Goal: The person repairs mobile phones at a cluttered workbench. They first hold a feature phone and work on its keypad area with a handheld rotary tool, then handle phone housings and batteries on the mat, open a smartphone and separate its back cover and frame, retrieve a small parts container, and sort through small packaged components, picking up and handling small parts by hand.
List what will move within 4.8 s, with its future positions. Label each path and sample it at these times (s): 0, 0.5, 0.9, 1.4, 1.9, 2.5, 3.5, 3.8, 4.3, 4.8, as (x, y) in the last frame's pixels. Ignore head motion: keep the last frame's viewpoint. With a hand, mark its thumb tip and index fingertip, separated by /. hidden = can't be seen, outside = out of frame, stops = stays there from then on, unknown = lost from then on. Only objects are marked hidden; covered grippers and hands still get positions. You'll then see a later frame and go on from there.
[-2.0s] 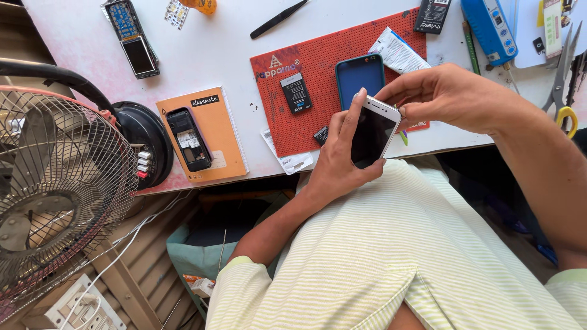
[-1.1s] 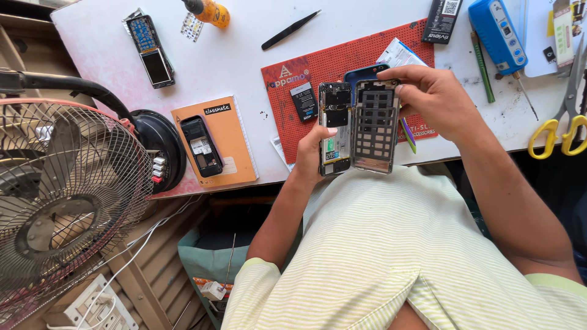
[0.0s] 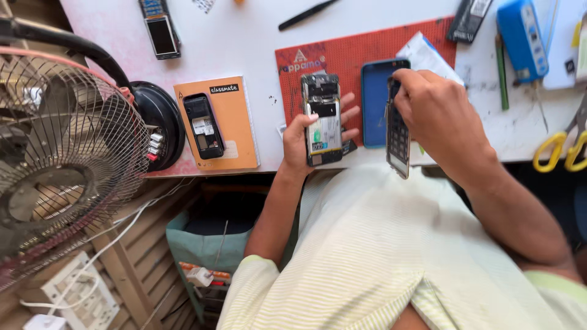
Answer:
white smartphone body: (322, 119) (325, 118) (349, 119) (327, 118) (335, 118) (356, 106) (336, 105) (345, 107) (364, 101) (362, 103)
gold phone back cover: (398, 131) (433, 115) (442, 126) (447, 125) (439, 127) (436, 152) (420, 160) (433, 145) (427, 144) (419, 128)
left hand: (313, 117)/(338, 89) (302, 99)/(339, 88) (326, 92)/(364, 86) (295, 93)/(341, 86) (298, 93)/(353, 88) (330, 86)/(370, 77) (314, 88)/(343, 76) (323, 85)/(348, 79) (338, 90)/(348, 72) (338, 100)/(335, 78)
right hand: (399, 81)/(400, 70) (469, 73)/(460, 60) (486, 88)/(484, 76) (491, 89)/(488, 76) (480, 97)/(471, 86) (419, 80)/(410, 86) (390, 106)/(392, 105) (424, 79)/(418, 83) (460, 93)/(439, 102) (432, 130)/(442, 104)

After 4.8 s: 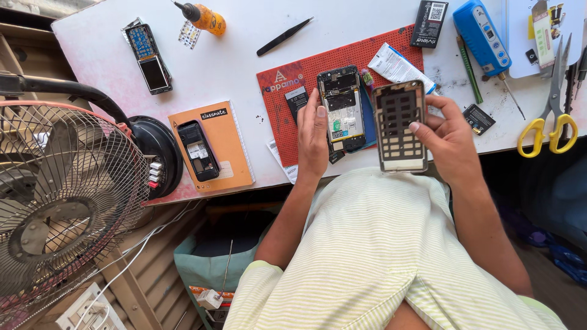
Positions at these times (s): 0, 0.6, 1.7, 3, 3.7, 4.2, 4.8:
white smartphone body: (342, 109) (343, 108) (317, 132) (345, 110) (349, 103) stops
gold phone back cover: (401, 126) (411, 120) (413, 121) (418, 121) (384, 128) (379, 126) (357, 123)
left hand: (319, 109)/(315, 89) (336, 110)/(316, 87) (316, 132)/(337, 98) (338, 114)/(320, 93) (370, 129)/(364, 98) (362, 125)/(354, 100) (333, 122)/(325, 102)
right hand: (414, 127)/(419, 101) (425, 120)/(433, 93) (428, 120)/(437, 94) (440, 122)/(434, 97) (406, 132)/(412, 102) (419, 135)/(416, 110) (410, 131)/(435, 95)

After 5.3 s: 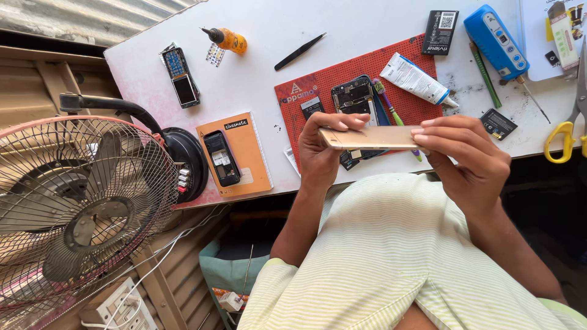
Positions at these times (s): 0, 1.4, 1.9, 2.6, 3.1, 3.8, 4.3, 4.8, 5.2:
white smartphone body: (359, 110) (359, 110) (359, 110) (359, 110) (378, 116) (323, 174) (350, 130) (359, 122) (357, 132)
gold phone back cover: (374, 138) (430, 136) (427, 115) (435, 108) stops
tiny metal side button: (374, 124) (374, 124) (374, 124) (374, 124) (374, 124) (374, 124) (374, 127) (438, 178) (451, 198)
left hand: (345, 140)/(342, 128) (373, 160)/(368, 141) (387, 193)/(369, 184) (402, 217)/(388, 220) (382, 126)/(344, 118) (330, 194)/(321, 182) (354, 154)/(343, 140) (361, 143)/(341, 130) (389, 164)/(373, 153)
right hand: (416, 145)/(420, 136) (458, 154)/(465, 139) (451, 136)/(461, 120) (453, 161)/(466, 142) (452, 165)/(465, 143) (405, 134)/(403, 128) (385, 117)/(384, 114) (449, 177)/(450, 170) (461, 195)/(480, 184)

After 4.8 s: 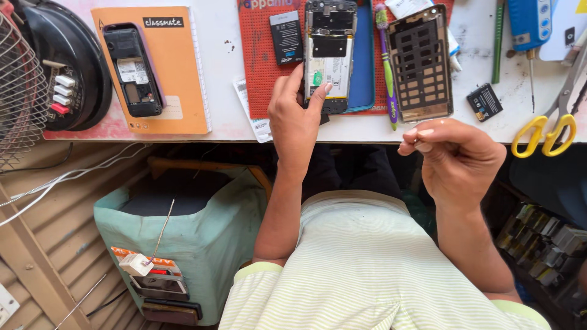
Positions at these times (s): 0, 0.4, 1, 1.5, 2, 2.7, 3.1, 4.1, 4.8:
white smartphone body: (328, 57) (324, 71) stops
tiny metal side button: (413, 143) (419, 169) (425, 202) (389, 228) (382, 258) (393, 247) (380, 231) hidden hidden
left hand: (326, 84)/(303, 61) (359, 115)/(344, 96) (421, 207)/(424, 201) (386, 228)/(385, 225) (381, 262)/(379, 261) (392, 252)/(394, 250) (380, 233)/(381, 233) (384, 197)/(382, 195) (385, 203)/(385, 201)
right hand: (423, 144)/(427, 137) (430, 168)/(457, 158) (429, 202)/(454, 195) (391, 228)/(406, 228) (384, 256)/(398, 260) (395, 245)/(399, 245) (392, 245)/(393, 241) (515, 221)/(511, 217) (462, 231)/(459, 230)

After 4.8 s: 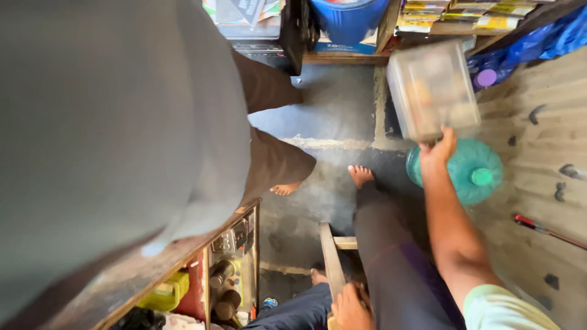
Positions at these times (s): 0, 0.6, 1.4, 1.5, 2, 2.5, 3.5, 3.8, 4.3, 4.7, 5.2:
clear compartment parts box: (433, 92) (379, 307) outside outside outside outside outside stops
translucent plastic box lid: (433, 88) outside outside outside outside outside outside stops
left hand: (361, 276)/(356, 277) outside outside outside outside outside outside outside outside unknown
right hand: (451, 113)/(455, 109) (450, 286)/(425, 251) outside outside (415, 328)/outside (347, 292)/(331, 292) (346, 308)/(330, 303) outside (329, 319)/(322, 326) (339, 315)/(334, 321) outside

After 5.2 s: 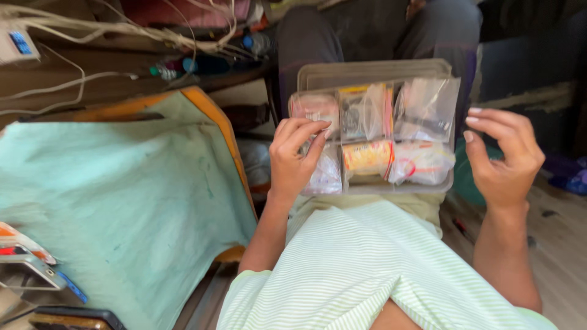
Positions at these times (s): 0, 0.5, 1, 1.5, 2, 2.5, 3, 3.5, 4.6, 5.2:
clear zip bag with red seal: (369, 159) (353, 156) (334, 164) (340, 173) (324, 153) (328, 150) (339, 149) (323, 153) (357, 163) hidden
stack of orange parts packets: (367, 158) (351, 155) (335, 162) (343, 174) (334, 159) (336, 155) (344, 153) (337, 160) (446, 141) (342, 159)
left hand: (324, 130)/(325, 121) (307, 138)/(305, 132) (344, 175)/(336, 143) (354, 185)/(351, 142) (316, 133)/(324, 124) (316, 126)/(326, 115) (333, 129)/(327, 134) (329, 124)/(329, 119) (392, 184)/(380, 183) (332, 121)/(366, 106)
right hand: (470, 131)/(475, 125) (379, 171)/(378, 155) (383, 168)/(384, 159) (402, 159)/(411, 154) (386, 159)/(388, 149) (371, 166)/(382, 129) (374, 152)/(383, 122) (379, 149)/(383, 122) (450, 140)/(470, 116) (372, 174)/(384, 123)

